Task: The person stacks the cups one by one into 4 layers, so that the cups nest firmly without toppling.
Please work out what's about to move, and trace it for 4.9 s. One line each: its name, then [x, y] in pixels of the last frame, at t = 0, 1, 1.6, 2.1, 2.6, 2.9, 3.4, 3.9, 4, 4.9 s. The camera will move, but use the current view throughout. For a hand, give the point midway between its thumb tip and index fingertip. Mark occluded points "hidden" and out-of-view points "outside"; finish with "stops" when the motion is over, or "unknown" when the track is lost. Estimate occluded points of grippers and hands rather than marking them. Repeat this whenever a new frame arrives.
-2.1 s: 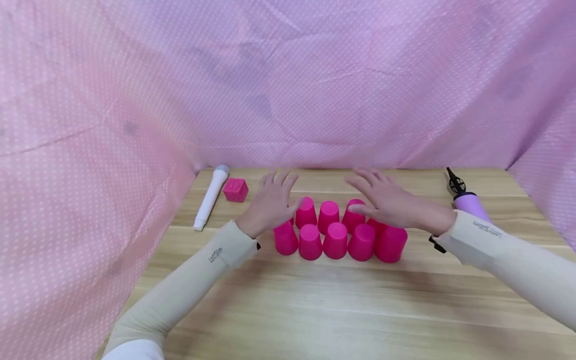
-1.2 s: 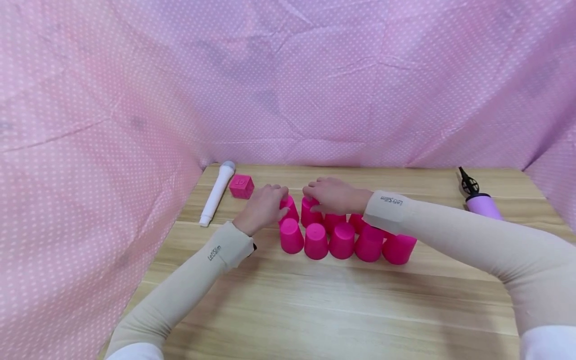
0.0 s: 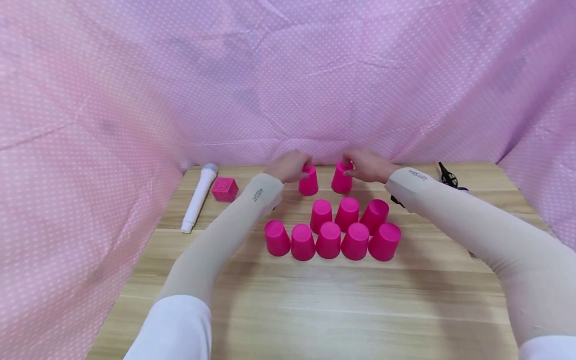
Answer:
pink plastic cup: [321, 214] [321, 214] [321, 214] [321, 215] [322, 215] [311, 206] [286, 181] [289, 175] stops
pink plastic cup: [347, 212] [347, 212] [347, 212] [347, 214] [347, 214] [346, 206] [357, 178] stops
left hand: [305, 173] [310, 171] [318, 215] [319, 216] [320, 216] [307, 203] [281, 176] [284, 169] stops
right hand: [345, 170] [338, 170] [353, 212] [350, 214] [348, 214] [352, 201] [363, 172] stops

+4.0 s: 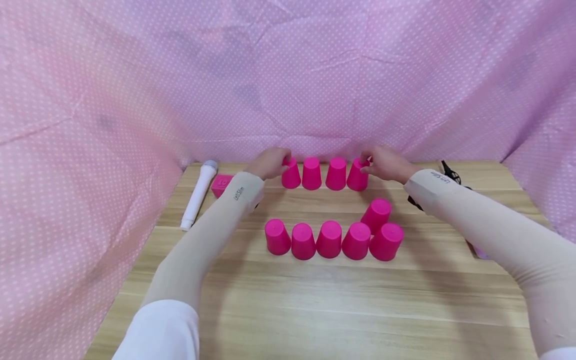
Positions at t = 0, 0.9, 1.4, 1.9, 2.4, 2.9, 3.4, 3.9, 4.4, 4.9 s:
pink plastic cup: [376, 214] [376, 214] [376, 214] [379, 216] [377, 215] [378, 215] [378, 215] [364, 178] [355, 149] [355, 149]
pink plastic cup: [277, 237] [277, 237] [277, 237] [278, 237] [278, 237] [278, 237] [278, 237] [282, 188] [294, 152] [298, 151]
left hand: [286, 166] [285, 164] [273, 211] [271, 239] [272, 239] [272, 238] [272, 239] [275, 187] [290, 145] [294, 143]
right hand: [362, 169] [366, 167] [392, 203] [386, 216] [382, 215] [384, 214] [384, 213] [373, 177] [358, 143] [357, 141]

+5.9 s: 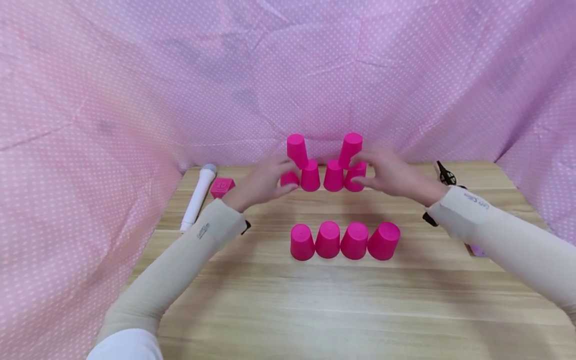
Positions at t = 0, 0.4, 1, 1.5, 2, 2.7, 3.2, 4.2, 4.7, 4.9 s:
pink plastic cup: [301, 242] [303, 242] [302, 243] [302, 243] [302, 243] [301, 239] [294, 180] [303, 121] stops
pink plastic cup: [328, 240] [328, 240] [328, 241] [328, 241] [327, 241] [327, 232] [331, 172] [323, 151] stops
left hand: [296, 183] [297, 237] [296, 243] [298, 242] [297, 243] [295, 237] [285, 175] [297, 109] [304, 109] [304, 109]
right hand: [351, 177] [334, 237] [331, 241] [329, 240] [329, 240] [330, 231] [331, 167] [321, 144] stops

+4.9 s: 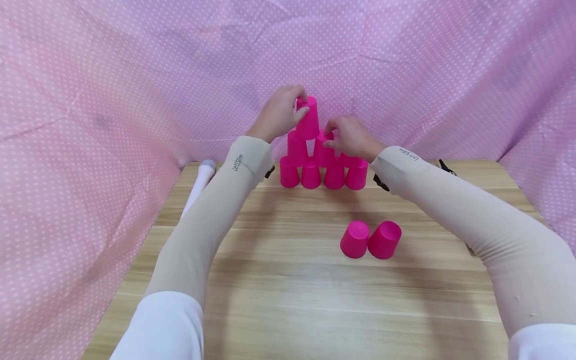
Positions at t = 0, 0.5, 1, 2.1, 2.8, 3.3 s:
left hand: [306, 104] [304, 104] [335, 157] [357, 240] [358, 242] [353, 237]
right hand: [324, 140] [329, 142] [381, 184] [393, 242] stops

